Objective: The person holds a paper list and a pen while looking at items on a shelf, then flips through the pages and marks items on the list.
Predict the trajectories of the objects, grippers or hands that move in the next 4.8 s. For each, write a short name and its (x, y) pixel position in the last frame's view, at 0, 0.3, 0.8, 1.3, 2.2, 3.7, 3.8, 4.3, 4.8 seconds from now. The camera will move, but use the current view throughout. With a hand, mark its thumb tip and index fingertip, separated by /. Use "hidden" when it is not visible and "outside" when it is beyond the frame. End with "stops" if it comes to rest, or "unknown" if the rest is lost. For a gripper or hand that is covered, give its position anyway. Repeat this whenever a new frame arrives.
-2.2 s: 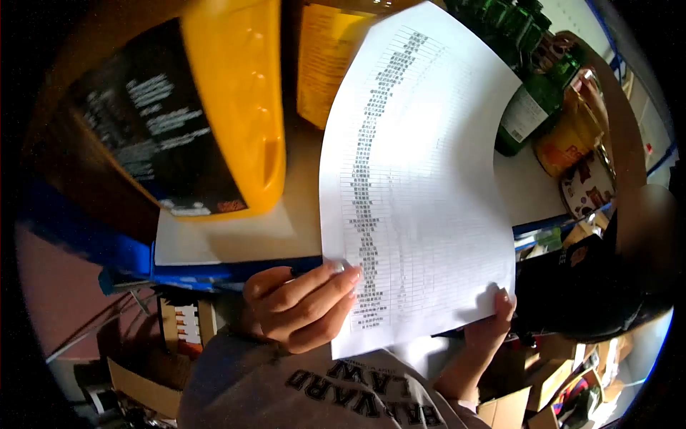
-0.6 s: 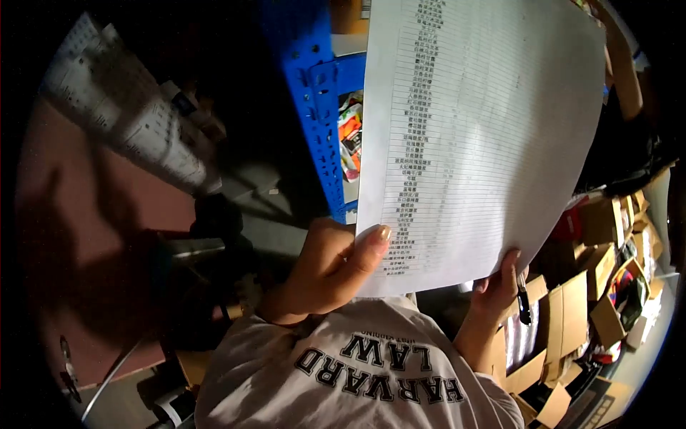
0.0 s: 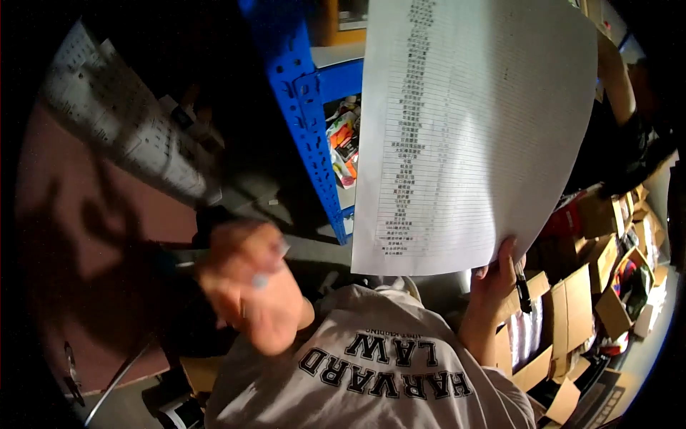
white printed paper list: (469, 129) (472, 142) (474, 148) (468, 151) (498, 155) (462, 135) (469, 137) (474, 146) (498, 163)
black pen: (522, 287) (517, 298) (514, 308) (517, 313) (527, 319) (520, 303) (523, 301) (512, 311) (524, 323)
left hand: (251, 317)/(248, 281) outside outside outside (371, 289)/(378, 268) (408, 289)/(413, 282) (411, 293)/(417, 280) (399, 291)/(407, 277) (421, 309)/(434, 287)
right hand: (513, 240)/(506, 236) (512, 249)/(503, 245) (510, 257)/(500, 256) (513, 261)/(509, 239) (526, 271)/(517, 254) (514, 253)/(509, 234) (520, 252)/(514, 233) (512, 261)/(501, 244) (528, 274)/(517, 255)

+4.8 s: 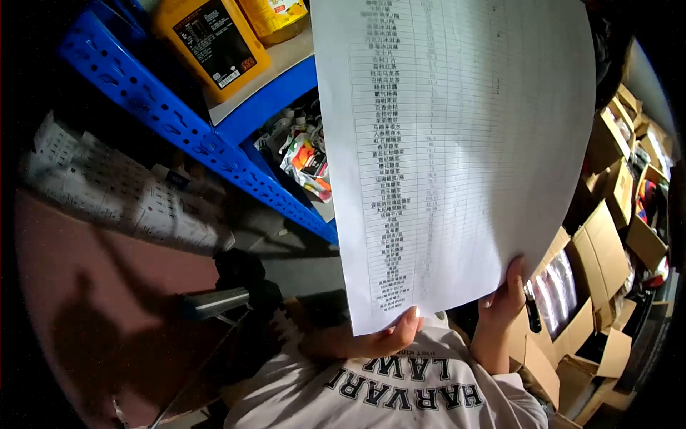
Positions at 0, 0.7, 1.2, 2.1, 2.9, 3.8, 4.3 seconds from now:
white printed paper list: (456, 156) (447, 141) (434, 135) (321, 176) (245, 229) (351, 124) (350, 95)
black pen: (532, 308) (515, 317) (499, 308) (504, 298) (448, 288) (373, 234) (370, 205)
left hand: (415, 325)/(421, 301) (393, 308)/(395, 306) (401, 269)/(402, 279) (360, 278)/(376, 297) (345, 306)/(339, 290) (403, 203)/(406, 202) (407, 181)/(410, 182)
right hand: (523, 257)/(508, 241) (506, 267)/(495, 251) (483, 261)/(474, 260) (504, 276)/(489, 259) (440, 326)/(420, 313) (395, 273)/(395, 254) (396, 250)/(397, 229)

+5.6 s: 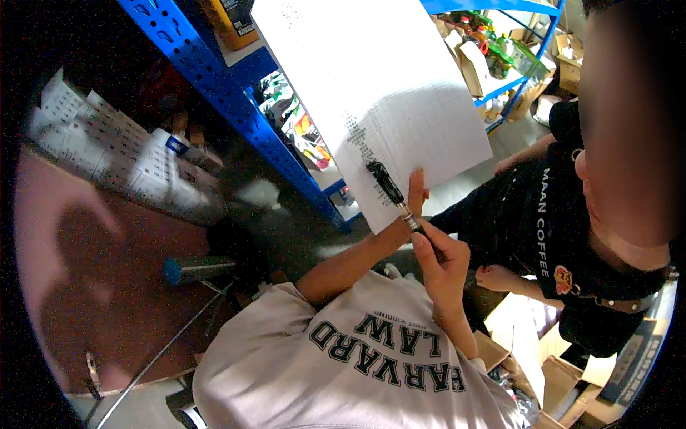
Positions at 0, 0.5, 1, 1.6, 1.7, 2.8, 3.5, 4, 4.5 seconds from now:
white printed paper list: (373, 102) (371, 107) (361, 114) (411, 112) (426, 108) (423, 99) (408, 104) (383, 153) (376, 161)
black pen: (398, 201) (392, 208) (482, 236) hidden hidden (441, 314) (475, 289) (431, 294) (410, 324)
left hand: (423, 177)/(425, 182) (419, 184)/(421, 190) (409, 188)/(410, 189) (420, 211)/(422, 220) (426, 211)/(428, 220) (426, 221)/(428, 224) (412, 246)/(410, 233) (359, 244)/(368, 238) (334, 264)/(341, 277)
right hand: (415, 239)/(417, 223) (411, 245)/(411, 228) (470, 273)/(455, 250) (531, 401)/(529, 401) (528, 407)/(542, 418) (427, 344)/(437, 322) (456, 235)/(452, 231) (422, 261)/(415, 264) (405, 279)/(404, 280)

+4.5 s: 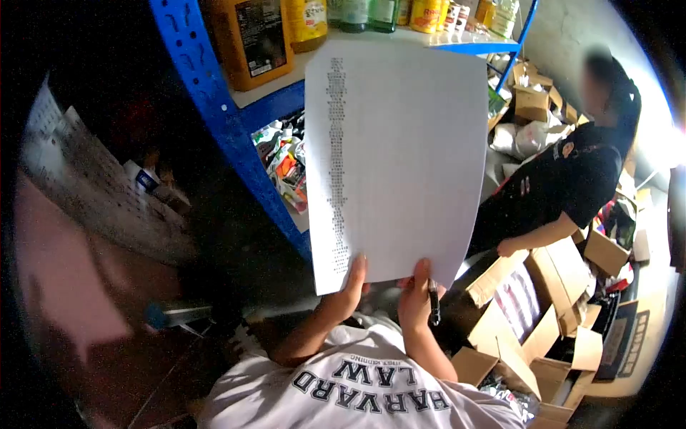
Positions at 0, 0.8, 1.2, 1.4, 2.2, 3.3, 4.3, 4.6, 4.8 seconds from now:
white printed paper list: (394, 166) (413, 183) (425, 179) (428, 175) (384, 195) (401, 213) (405, 214) (399, 209) (400, 207)
black pen: (434, 301) (448, 333) (474, 313) (475, 308) (438, 327) (456, 340) stops
left hand: (362, 256)/(366, 271) (378, 282)/(384, 294) (400, 269)/(404, 288) (405, 266)/(408, 287) (357, 298)/(359, 324) (386, 322)/(376, 317) (381, 314)/(374, 300) (376, 311)/(369, 295) (375, 309)/(368, 290)
right hand: (423, 261)/(421, 265) (441, 290)/(445, 283) (458, 275)/(470, 267) (456, 273)/(462, 264) (425, 290)/(423, 280) (436, 302)/(447, 292) (432, 302)/(447, 291) (436, 301)/(443, 294) (437, 298)/(443, 291)

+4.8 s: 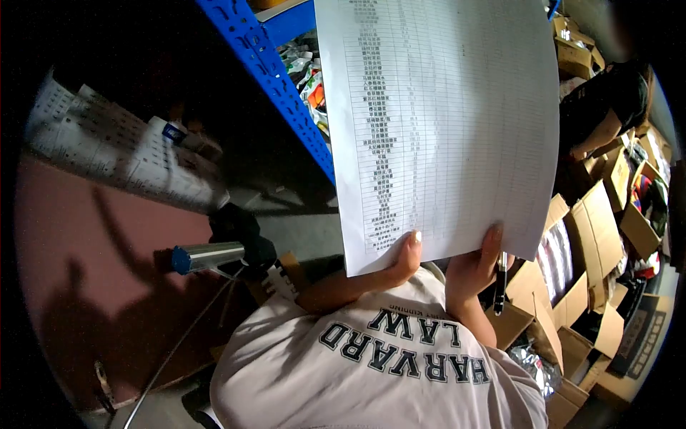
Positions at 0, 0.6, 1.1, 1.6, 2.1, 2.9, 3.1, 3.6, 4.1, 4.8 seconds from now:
white printed paper list: (445, 124) (440, 113) (442, 107) (443, 105) (442, 108) (448, 115) (449, 118) (453, 117) (445, 112) (444, 115)
black pen: (501, 282) (503, 268) (505, 260) (504, 258) (497, 262) (502, 269) (503, 271) stops
left hand: (415, 243)/(407, 220) (417, 230)/(404, 200) (416, 232)/(410, 189) (416, 222)/(411, 193) (404, 220)/(392, 187) (411, 233)/(323, 171) (414, 238)/(332, 175) (408, 236)/(331, 182) (400, 238)/(323, 187) (401, 231)/(331, 182)
right hand: (485, 235)/(493, 227) (480, 218)/(494, 206) (487, 213)/(492, 207) (484, 215)/(487, 205) (480, 213)/(489, 200) (492, 223)/(488, 201) (483, 225)/(486, 213) (488, 227)/(489, 217) (479, 228)/(485, 218) (491, 229)/(487, 218)

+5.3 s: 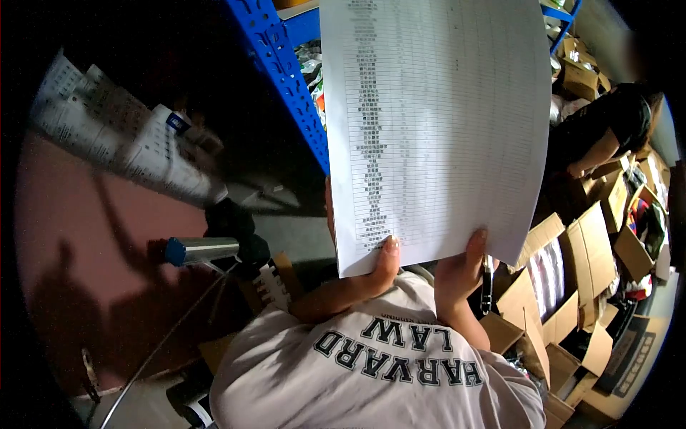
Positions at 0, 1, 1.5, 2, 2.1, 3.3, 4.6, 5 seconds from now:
white printed paper list: (437, 129) (439, 127) (454, 130) (446, 131) (443, 130) (376, 156) (444, 353) (452, 356)
black pen: (487, 284) (490, 288) (496, 290) (492, 291) (493, 290) (436, 287) hidden (512, 298)
left hand: (393, 228)/(345, 188) (393, 230)/(370, 202) (400, 229)/(383, 209) (397, 230)/(387, 219) (396, 231)/(386, 221) (377, 252)/(380, 264) (415, 317)/(407, 315) (409, 315)/(406, 312)
right hand: (479, 236)/(479, 224) (482, 242)/(484, 227) (483, 247)/(486, 228) (485, 246)/(481, 224) (488, 245)/(484, 222) (430, 253)/(425, 256) (467, 323)/(466, 314) (501, 316)/(504, 300)

